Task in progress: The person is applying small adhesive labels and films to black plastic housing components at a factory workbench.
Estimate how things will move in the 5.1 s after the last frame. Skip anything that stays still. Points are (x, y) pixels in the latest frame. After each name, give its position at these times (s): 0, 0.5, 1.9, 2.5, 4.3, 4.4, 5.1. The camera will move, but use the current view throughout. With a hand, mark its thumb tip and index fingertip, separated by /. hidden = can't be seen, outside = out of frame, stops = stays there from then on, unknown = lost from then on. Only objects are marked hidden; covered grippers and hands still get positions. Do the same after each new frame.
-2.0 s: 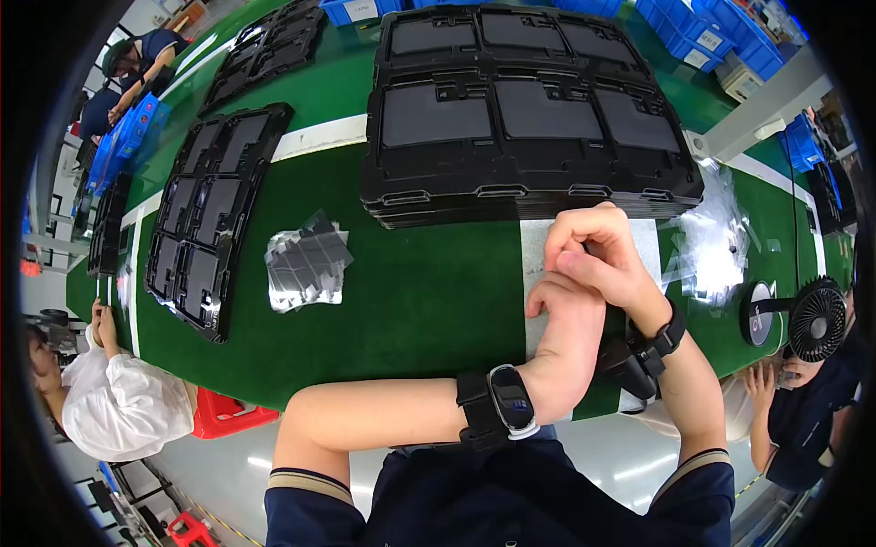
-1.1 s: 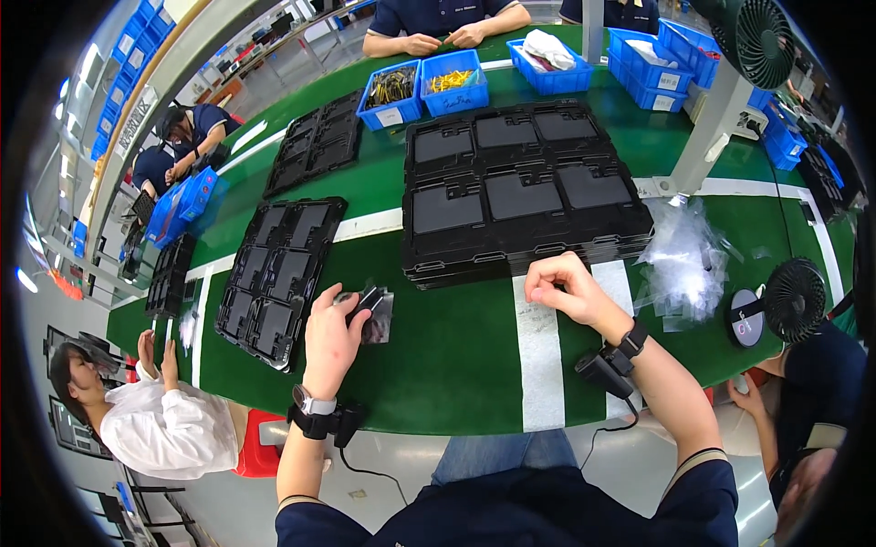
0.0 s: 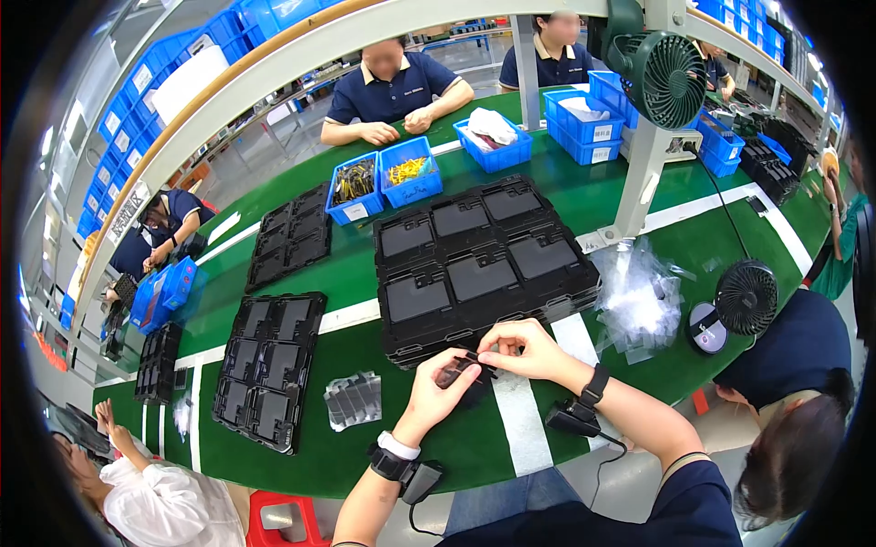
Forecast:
clear sheet of black adhesive labels: (467, 376) (486, 388) (498, 404) (503, 404) (487, 412) stops
flat black L-shaped component: (405, 235) (405, 235) (405, 235) (405, 235) (487, 362) stops
left hand: (478, 369)/(476, 358) (495, 386)/(497, 372) (499, 398)/(504, 376) (504, 399)/(509, 377) (482, 363)/(475, 359) stops
right hand: (480, 359)/(482, 351) (509, 372)/(508, 369) (473, 228)/(476, 207) (480, 232)/(476, 208) (514, 365)/(508, 350) (513, 366)/(507, 350) (501, 360)/(499, 346)

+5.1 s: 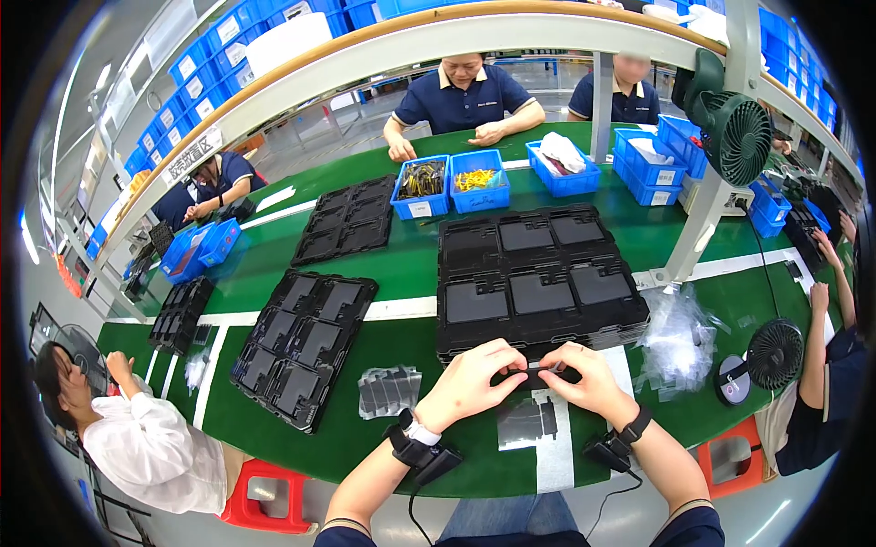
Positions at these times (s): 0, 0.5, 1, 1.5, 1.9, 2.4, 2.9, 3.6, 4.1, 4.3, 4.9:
clear sheet of black adhesive labels: (526, 423) (526, 423) (526, 423) (526, 423) (526, 423) (526, 423) (520, 435) stops
flat black L-shaped component: (534, 375) (532, 376) (529, 378) (538, 380) (539, 387) (558, 416) (586, 438) (578, 436) stops
left hand: (523, 378)/(521, 367) (516, 375)/(514, 367) (517, 376)/(516, 369) (524, 380)/(514, 382) (525, 384)/(511, 395) (536, 405)/(544, 407) (527, 427)/(533, 408) (529, 441)/(538, 425) stops
right hand: (543, 377)/(545, 363) (543, 371)/(544, 363) (540, 373)/(542, 364) (545, 374)/(541, 341) (546, 384)/(536, 353) (569, 396)/(551, 373) (583, 468)/(576, 433) (582, 485)/(567, 446) stops

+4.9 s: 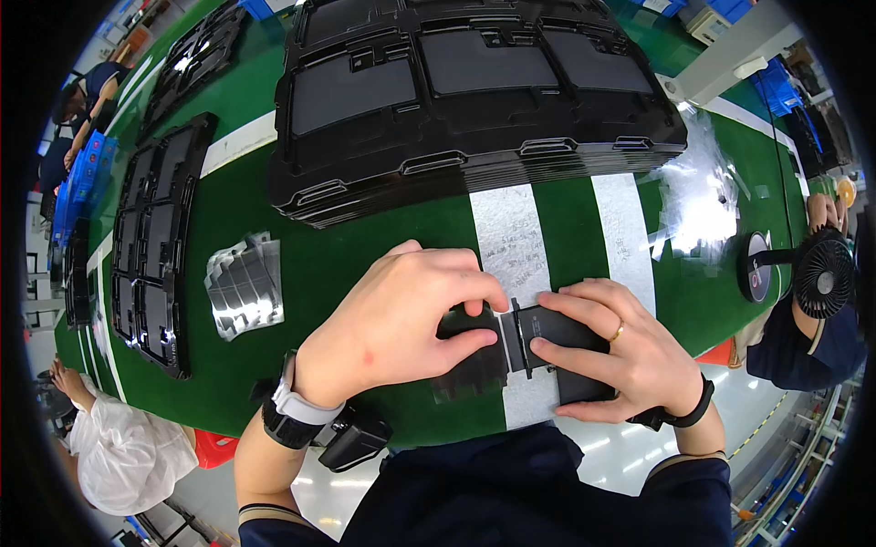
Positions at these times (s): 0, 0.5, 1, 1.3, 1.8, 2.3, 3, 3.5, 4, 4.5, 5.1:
clear sheet of black adhesive labels: (471, 353) (436, 358) stops
flat black L-shaped component: (567, 350) (573, 320) (457, 234) (457, 234) (461, 252) (454, 239) (469, 261) (475, 258) (479, 259) (481, 254) (493, 217)
left hand: (482, 335)/(495, 310) (467, 293)/(471, 285) (443, 218)/(436, 178) (445, 225)/(440, 170) (453, 243)/(452, 203) (454, 231)/(446, 196) (468, 249)/(458, 210) (452, 239)/(452, 207) (435, 217)/(449, 208) (442, 223)/(451, 207) (468, 282)/(483, 211)
right hand: (572, 404)/(544, 350) (570, 375)/(552, 308) (517, 228)/(509, 156) (522, 215)/(505, 183) (533, 212)/(526, 203) (530, 214)/(528, 202) (525, 220)/(526, 226) (501, 251)/(487, 233) (513, 241)/(500, 233) (511, 230)/(496, 224) (520, 211)/(525, 208)

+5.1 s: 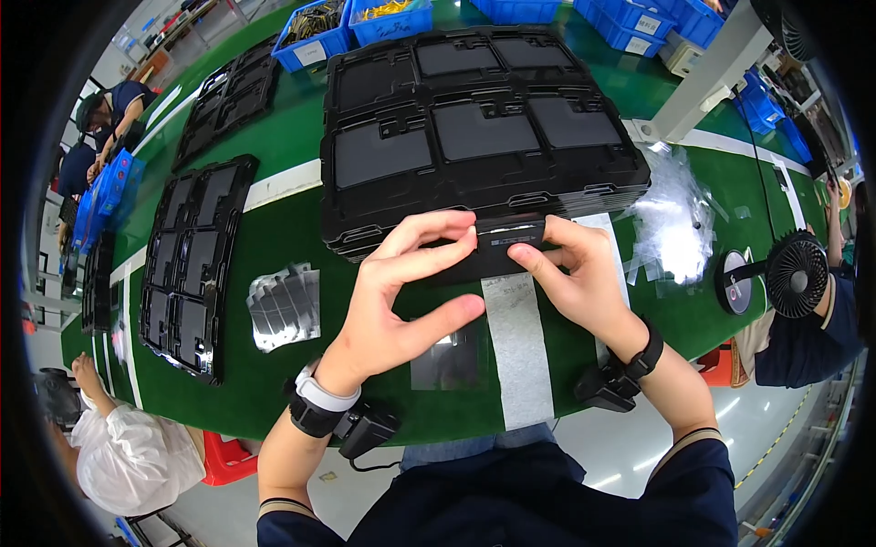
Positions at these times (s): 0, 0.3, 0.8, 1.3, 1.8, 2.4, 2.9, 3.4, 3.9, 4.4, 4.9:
flat black L-shaped component: (493, 254) (479, 306) (487, 271) (473, 272) (473, 270) (470, 305) (500, 286) (490, 264) (498, 265) (495, 244) (477, 138)
left hand: (473, 302)/(483, 247) (463, 304)/(467, 289) (467, 267)/(463, 260) (457, 259)/(455, 258) (454, 258)/(451, 256) (461, 280)/(449, 290) (459, 267)/(480, 286) (449, 258)/(437, 195) (463, 274)/(461, 217) (459, 268)/(432, 208) (500, 305)/(480, 313)
right hand: (514, 249)/(518, 247) (505, 291)/(501, 285) (502, 270)/(499, 264) (521, 267)/(507, 227) (521, 270)/(510, 237) (497, 287)/(527, 296) (509, 290)/(497, 274) (502, 270)/(495, 216) (513, 259)/(500, 211) (530, 252)/(533, 191) (519, 145)/(522, 107)

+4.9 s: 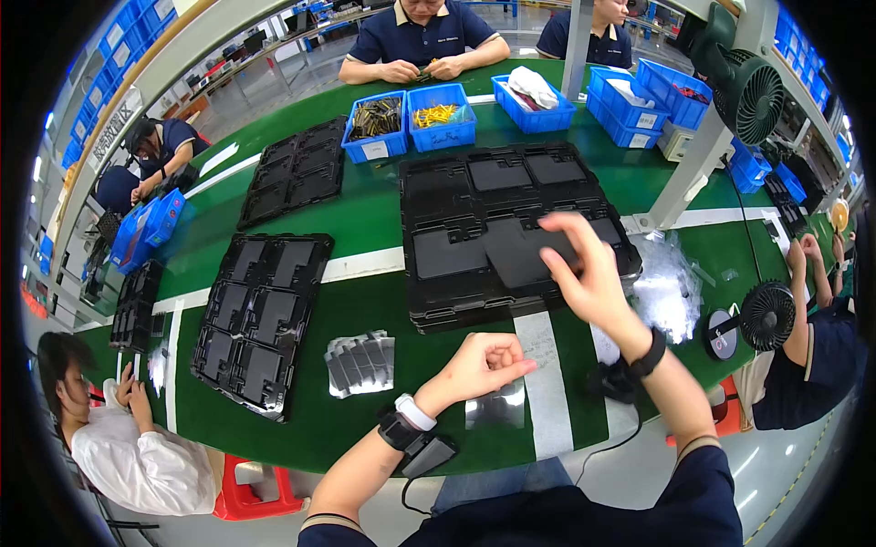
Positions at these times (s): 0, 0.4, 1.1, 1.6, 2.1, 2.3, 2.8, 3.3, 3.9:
flat black L-shaped component: (524, 253) (436, 189) (438, 183) (438, 183) (438, 183) (438, 183) (438, 183) (438, 183) hidden
black six-slot plastic tray: (259, 317) (259, 317) (259, 317) (259, 317) (259, 317) (259, 317) (251, 310) (222, 278) (403, 240)
flat black L-shaped component: (296, 264) (296, 264) (296, 264) (296, 264) (296, 264) (296, 264) (295, 260) (367, 237) (483, 205)
left hand: (530, 367)/(514, 374) (533, 364)/(515, 371) (532, 363)/(514, 371) (457, 360)/(453, 353) (239, 390)/(236, 403) (243, 388)/(240, 407) (219, 377)/(226, 381) (186, 341)/(185, 328) (324, 319)/(314, 290)
right hand: (547, 251)/(550, 224) (455, 196)/(459, 174) (632, 205)/(630, 195) (626, 243)/(619, 244) (626, 241)/(621, 243) (627, 242)/(621, 244) (623, 241)/(618, 242) stops

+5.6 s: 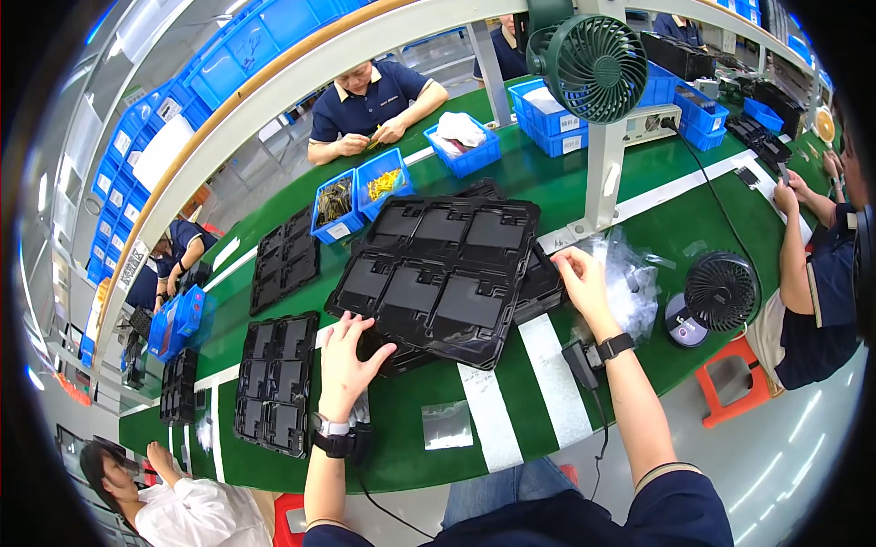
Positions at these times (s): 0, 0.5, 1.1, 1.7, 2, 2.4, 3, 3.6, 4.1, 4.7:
clear sheet of black adhesive labels: (446, 425) (446, 425) (446, 425) (450, 422) (472, 401) (469, 382) (470, 402) (469, 403) (479, 413) (472, 410)
flat black L-shaped component: (474, 301) (496, 242) (502, 257) (504, 258) (504, 258) (504, 258) (504, 258) (504, 258) (500, 258) (468, 363)
left hand: (387, 345)/(369, 321) (393, 351)/(379, 324) (385, 357)/(380, 329) (446, 417)/(446, 399) (466, 404)/(458, 392) (467, 388)/(459, 376) (478, 402)/(480, 388) (466, 403)/(461, 388) (480, 409)/(482, 397) (457, 372)/(451, 357)
right hand: (557, 259)/(554, 260) (559, 257)/(556, 248) (556, 264)/(560, 266) (601, 238)/(589, 240) (599, 241)/(589, 242) (550, 286)/(547, 284) (495, 378)/(493, 373) (549, 263)/(547, 235) (523, 264)/(529, 249) (478, 368)/(472, 351)

